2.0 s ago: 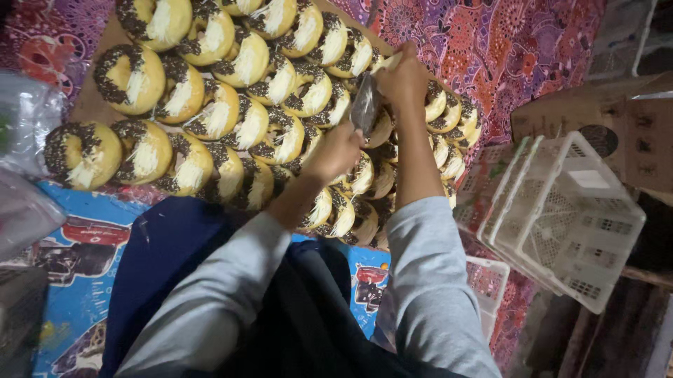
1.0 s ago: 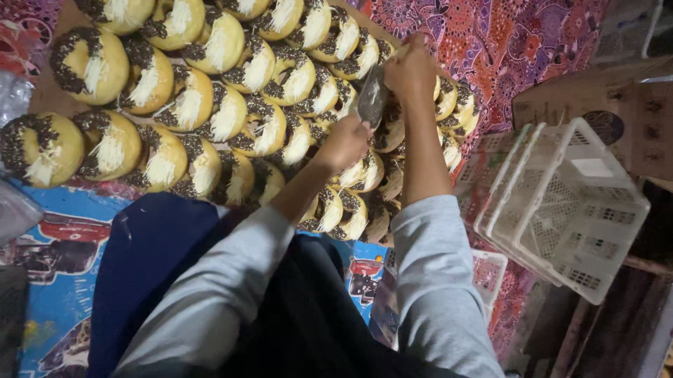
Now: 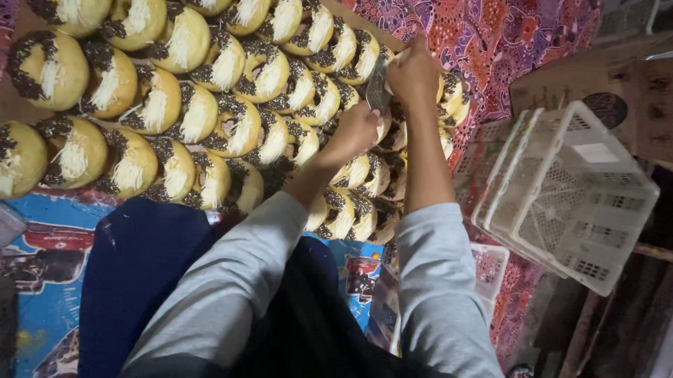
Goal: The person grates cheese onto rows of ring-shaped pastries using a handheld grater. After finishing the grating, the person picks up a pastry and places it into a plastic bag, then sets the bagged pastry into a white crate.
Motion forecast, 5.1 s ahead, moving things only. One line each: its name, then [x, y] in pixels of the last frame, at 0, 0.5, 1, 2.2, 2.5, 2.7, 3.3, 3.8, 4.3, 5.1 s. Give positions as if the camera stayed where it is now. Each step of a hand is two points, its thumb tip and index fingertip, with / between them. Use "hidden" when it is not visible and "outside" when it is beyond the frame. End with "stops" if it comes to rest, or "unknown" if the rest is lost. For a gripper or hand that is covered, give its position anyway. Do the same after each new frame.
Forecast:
metal handheld grater: [377, 84] [366, 109] [392, 94] [407, 98] [402, 136] [398, 136] [422, 106] [415, 142] [428, 117] [410, 153]
block of cheese: [394, 69] [418, 72] [408, 85] [422, 87] [417, 89] [440, 86] [441, 90] [457, 97] [450, 119] [454, 107]
left hand: [375, 113]/[375, 123] [361, 144]/[361, 153] [393, 120]/[395, 132] [412, 129]/[413, 142] [398, 166]/[400, 172] [393, 165]/[395, 168] [426, 134]/[426, 145] [411, 172]/[411, 177] [435, 143]/[432, 150] [411, 201]/[420, 197]
right hand: [397, 63]/[410, 47] [419, 62]/[433, 48] [412, 77]/[425, 62] [430, 78]/[440, 65] [425, 78]/[439, 64] [441, 77]/[456, 61] [446, 87]/[455, 74] [456, 89]/[471, 81] [451, 111]/[465, 100] [459, 99]/[475, 86]

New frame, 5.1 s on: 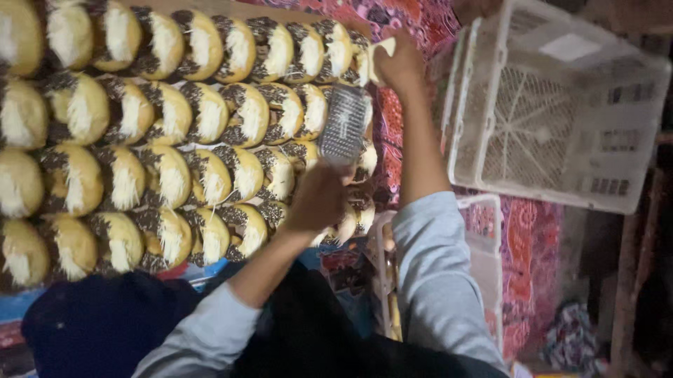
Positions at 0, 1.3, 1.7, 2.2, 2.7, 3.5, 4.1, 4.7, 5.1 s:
metal handheld grater: [344, 126] hidden outside outside outside outside stops
block of cheese: [380, 58] [188, 291] [139, 292] outside outside outside hidden hidden hidden
stack of clear plastic bags with red logo: hidden hidden [151, 232] [151, 232] [151, 232] [151, 232] [151, 232] [132, 200] [141, 232]
left hand: [342, 180]/[348, 173] outside outside outside outside outside [19, 337]/outside [45, 311]/[45, 303] [97, 260]/[94, 242]
right hand: [380, 48]/[391, 27] [176, 281]/[160, 261] [137, 295]/[124, 269] outside outside outside [158, 290]/[163, 273] [139, 205]/[155, 196] [158, 228]/[165, 234]

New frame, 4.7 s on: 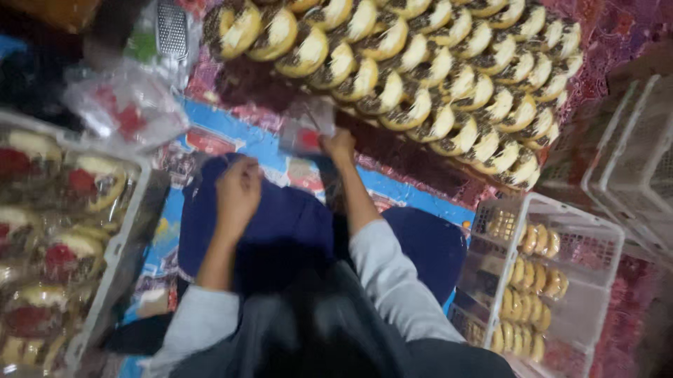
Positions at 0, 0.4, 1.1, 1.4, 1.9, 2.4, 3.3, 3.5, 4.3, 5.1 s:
stack of clear plastic bags with red logo: [307, 128] [317, 154] outside outside [56, 202] [174, 185] [316, 171] [309, 165] stops
ring pastry with chocolate and cheese: [233, 29] [233, 29] [233, 29] [233, 29] [233, 29] [233, 29] [233, 29] [233, 29] [233, 29] [205, 146]
clear plastic bag with red logo: hidden hidden hidden hidden hidden hidden hidden hidden [166, 99] [82, 174]
left hand: [257, 171]/[256, 166] [304, 153]/[305, 141] [44, 356]/[23, 349] [23, 339]/[11, 335] [31, 263]/[19, 261] [177, 203]/[175, 198] [313, 168]/[316, 162] [324, 165]/[318, 130] [173, 87]/[167, 77] [114, 143]/[149, 97]
right hand: [321, 133]/[330, 133] [342, 155]/[335, 163] [160, 266]/[147, 260] [246, 315]/[245, 308] [419, 177]/[440, 187] [329, 168]/[344, 157] [354, 172]/[364, 165] [346, 163]/[344, 157] [244, 106]/[247, 79] [183, 180]/[190, 132]

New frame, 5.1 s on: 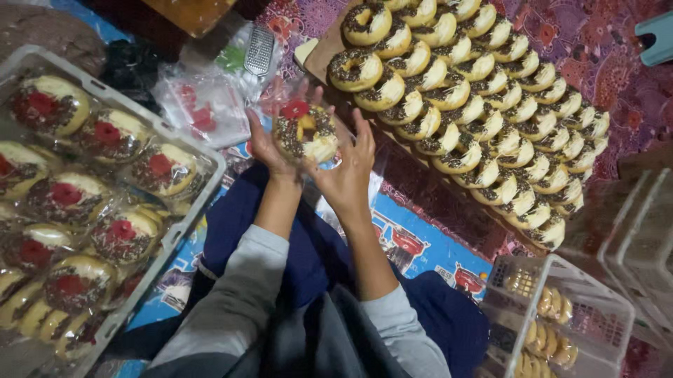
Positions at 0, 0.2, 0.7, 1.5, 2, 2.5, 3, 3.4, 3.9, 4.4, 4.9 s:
ring pastry with chocolate and cheese: [306, 134] [322, 125] [271, 223] [294, 201] [289, 182] [390, 203] [376, 227] stops
ring pastry with chocolate and cheese: [355, 70] [355, 70] [355, 70] [355, 70] [355, 70] [355, 70] [355, 70] [355, 70] [355, 70] [305, 132] [311, 110]
clear plastic bag with red logo: [298, 113] [323, 123] [269, 213] [296, 206] [291, 182] [388, 204] [375, 229] stops
clear plastic bag with red logo: hidden hidden hidden hidden hidden hidden [365, 161] [350, 151] [271, 93] [269, 103] [298, 110]
left hand: [256, 110]/[289, 84] [324, 184]/[300, 135] [257, 199]/[265, 193] [284, 189]/[275, 178] [266, 183]/[266, 193] [364, 167]/[362, 149] [368, 169]/[362, 145] [345, 158]/[345, 144] [230, 82]/[242, 77] [229, 92]/[250, 76] [324, 169]/[320, 145]
right hand: [302, 151]/[327, 115] [310, 160]/[340, 121] [277, 217]/[285, 213] [309, 208]/[305, 186] [327, 182]/[331, 192] [398, 192]/[395, 187] [370, 162]/[373, 159] [340, 165]/[334, 149] [327, 81]/[361, 49] [283, 149]/[311, 111] [318, 135]/[331, 102]

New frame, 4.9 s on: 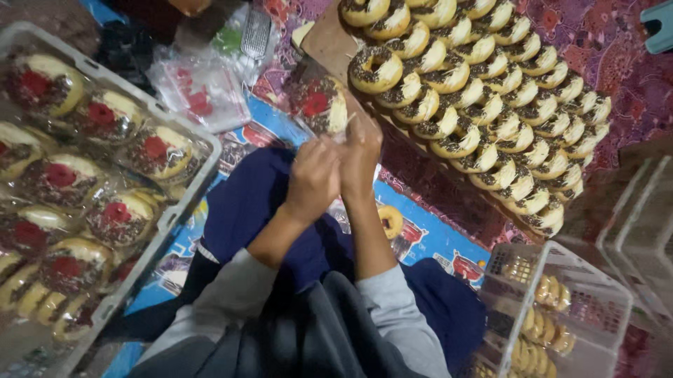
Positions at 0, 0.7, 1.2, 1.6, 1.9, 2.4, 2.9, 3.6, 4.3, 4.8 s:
ring pastry with chocolate and cheese: [389, 222] [389, 222] [389, 222] [389, 222] [389, 222] [389, 222] [389, 222] [425, 227] [417, 234] [417, 234]
ring pastry with chocolate and cheese: [322, 106] [282, 220] [301, 205] [286, 206] [299, 193] [275, 181] [363, 215] [375, 217] [281, 227] [281, 200]
clear plastic bag with red logo: [389, 224] [389, 224] [389, 224] [389, 224] [389, 224] [389, 224] [389, 224] [423, 228] [414, 234] [414, 234]
clear plastic bag with red logo: [318, 104] [286, 209] [305, 205] [290, 207] [303, 187] [278, 183] [368, 215] [378, 219] [286, 221] [285, 200]
left hand: [341, 162]/[338, 138] [269, 187]/[272, 181] [287, 202]/[287, 190] [256, 171]/[274, 171] [280, 166]/[284, 164] [255, 191]/[251, 206] [354, 201]/[351, 204] [361, 222]/[359, 222] [267, 196]/[271, 200] [265, 192]/[260, 207]
right hand: [337, 129]/[349, 97] [293, 205]/[291, 192] [314, 219]/[314, 186] [319, 179]/[301, 177] [333, 157]/[321, 166] [308, 193]/[309, 199] [382, 209]/[374, 207] [408, 242]/[410, 232] [313, 207]/[299, 201] [307, 197]/[306, 207]

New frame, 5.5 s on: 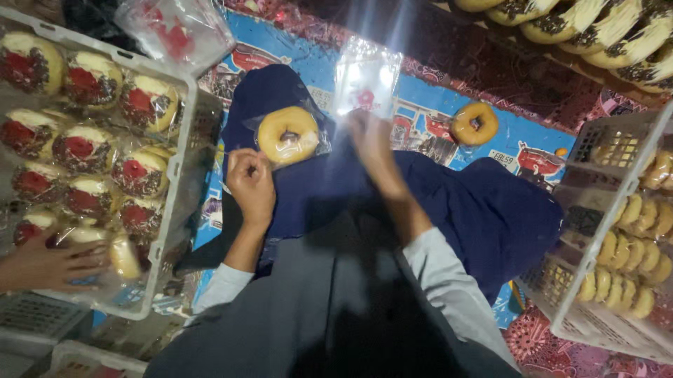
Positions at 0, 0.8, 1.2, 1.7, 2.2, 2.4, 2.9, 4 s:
ring pastry with chocolate and cheese: [475, 124] [499, 90] [539, 92] [538, 95] [524, 79] [542, 79] [547, 83] [574, 80]
ring pastry with chocolate and cheese: [288, 135] [478, 90] [495, 89] [490, 92] [477, 76] [494, 72] [498, 78] [522, 84]
clear plastic bag with red logo: [472, 125] [500, 92] [537, 98] [536, 100] [523, 84] [539, 83] [545, 87] [572, 85]
clear plastic bag with red logo: [291, 135] [476, 91] [496, 93] [491, 95] [479, 79] [494, 77] [500, 81] [524, 87]
left hand: [262, 155]/[259, 167] [495, 77]/[473, 74] [495, 78]/[493, 79] [494, 81]/[489, 81] [480, 64]/[476, 69] [493, 60]/[491, 63] [498, 69]/[494, 67] [526, 77]/[520, 71]
right hand: [340, 122]/[342, 118] [486, 85]/[504, 98] [595, 111]/[589, 103] outside outside outside [668, 176]/outside outside

